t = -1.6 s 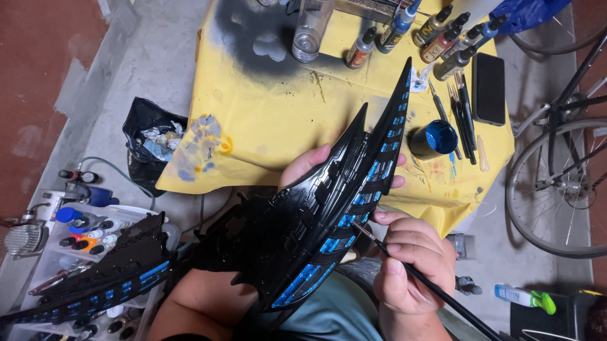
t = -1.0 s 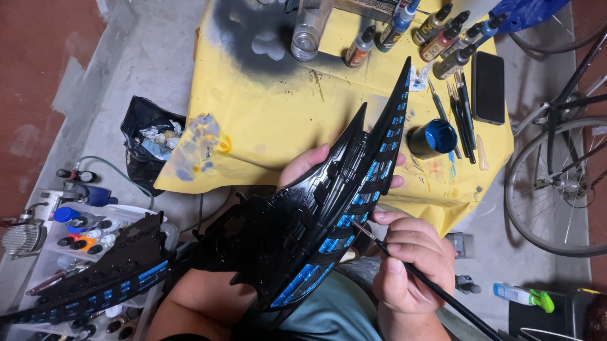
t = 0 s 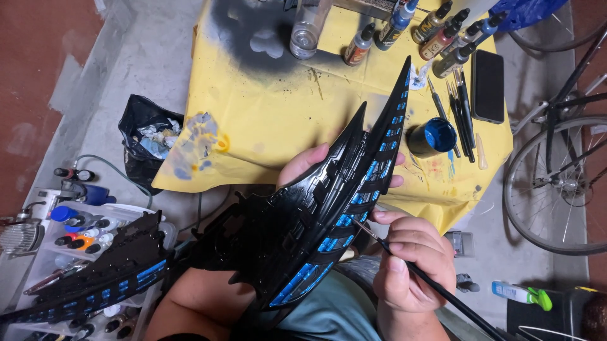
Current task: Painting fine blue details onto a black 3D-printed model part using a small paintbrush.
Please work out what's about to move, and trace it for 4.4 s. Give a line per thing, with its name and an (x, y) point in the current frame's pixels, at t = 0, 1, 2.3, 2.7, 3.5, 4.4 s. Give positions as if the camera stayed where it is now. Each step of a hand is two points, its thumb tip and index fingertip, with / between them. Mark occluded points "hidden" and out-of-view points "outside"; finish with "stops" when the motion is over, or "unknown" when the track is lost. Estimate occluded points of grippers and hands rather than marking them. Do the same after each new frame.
thin black paintbrush: (431, 281) (430, 280) (430, 281) (434, 273) (434, 266) (434, 263)
left hand: (324, 146)/(386, 153) (330, 147)/(389, 147) (329, 147)/(390, 149) (325, 150)/(387, 146) (337, 156)/(395, 159) (337, 156)/(392, 154)

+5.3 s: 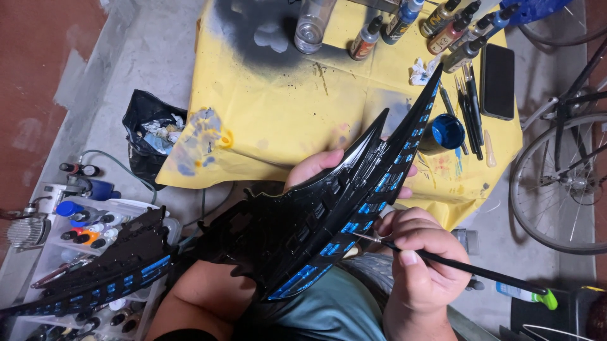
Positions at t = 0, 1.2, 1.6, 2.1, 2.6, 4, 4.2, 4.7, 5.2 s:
black wing-shaped model part with blue details: (325, 208) (326, 207) (325, 207) (326, 207) (324, 205) (320, 199) (303, 184) (301, 163) (299, 162)
thin black paintbrush: (444, 261) (444, 261) (443, 264) (450, 262) (448, 265) (469, 265) (535, 236) (485, 139) (472, 136)
left hand: (342, 153)/(402, 160) (339, 152)/(402, 159) (341, 154)/(401, 158) (341, 149)/(409, 166) (342, 147)/(404, 156) (338, 141)/(397, 152) (317, 130)/(377, 136) (300, 113)/(346, 94) (290, 105)/(351, 92)
right hand: (403, 252)/(400, 245) (404, 249)/(402, 243) (400, 250)/(397, 244) (406, 248)/(403, 244) (405, 251)/(402, 243) (422, 244)/(414, 237) (505, 214)/(508, 210) (466, 134)/(469, 131) (448, 135)/(451, 130)

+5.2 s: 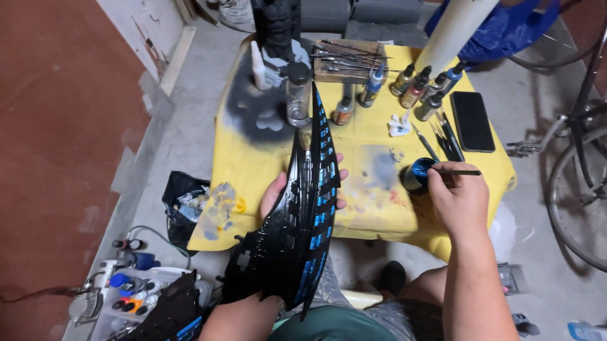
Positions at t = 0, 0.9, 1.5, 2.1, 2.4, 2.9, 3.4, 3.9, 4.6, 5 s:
black wing-shaped model part with blue details: (296, 216) (314, 235) (310, 235) stops
thin black paintbrush: (451, 172) (415, 299) (426, 321) (419, 324) (417, 323) (412, 320) stops
left hand: (282, 173)/(331, 154) (300, 190)/(363, 173) (291, 198)/(354, 171) stops
right hand: (430, 174)/(432, 170) (387, 297)/(387, 287) (385, 302)/(383, 296) (376, 303)/(376, 296) (372, 299)/(373, 292) (367, 296)/(370, 291) stops

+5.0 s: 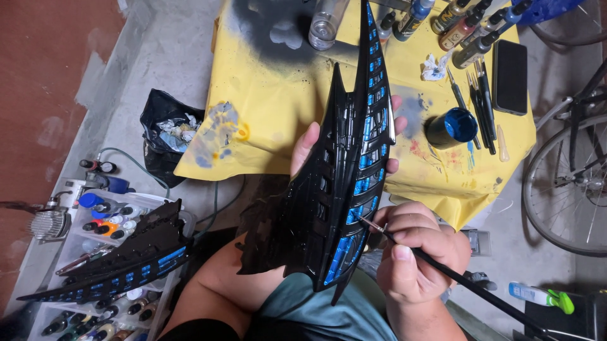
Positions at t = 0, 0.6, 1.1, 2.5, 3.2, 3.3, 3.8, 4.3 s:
thin black paintbrush: (451, 274) (449, 273) (451, 272) (448, 268) (450, 264) stops

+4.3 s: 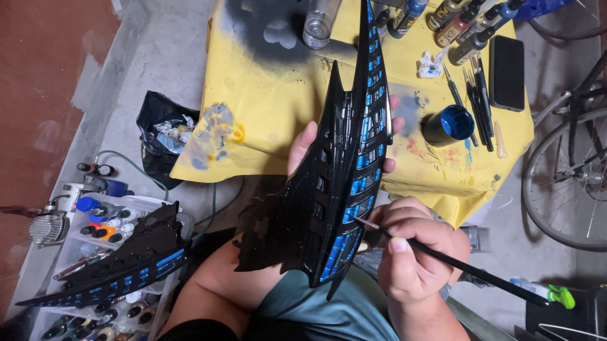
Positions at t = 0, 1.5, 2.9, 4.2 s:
black wing-shaped model part with blue details: (326, 167) (290, 153) (289, 153) (261, 168)
thin black paintbrush: (449, 261) (397, 247) (407, 224) (477, 232)
left hand: (315, 124)/(387, 103) (241, 115)/(297, 43) (300, 185)/(300, 143) (288, 195)/(288, 155)
right hand: (394, 238)/(393, 237) (359, 226)/(372, 222) (373, 209)/(390, 201) (486, 218)/(456, 191)

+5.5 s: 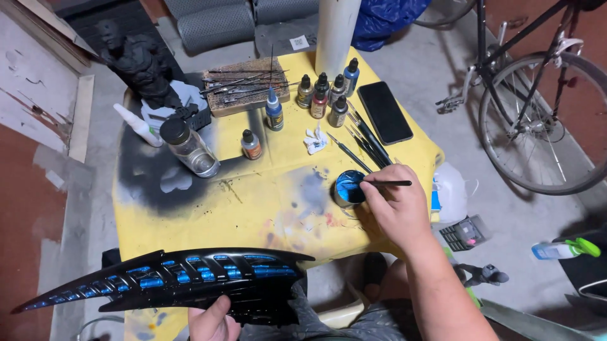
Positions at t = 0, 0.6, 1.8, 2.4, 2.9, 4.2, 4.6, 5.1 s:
black wing-shaped model part with blue details: (185, 284) (207, 275) (205, 338) (202, 336) outside stops
thin black paintbrush: (379, 183) (385, 186) outside outside outside outside outside outside
left hand: (227, 294)/(207, 261) (235, 282)/(216, 255) outside/(221, 310) outside/(217, 310) outside/(210, 317) outside/(212, 316) outside/(211, 318) outside/(216, 317)
right hand: (365, 183)/(366, 181) (368, 182)/(368, 184) outside outside outside outside outside outside

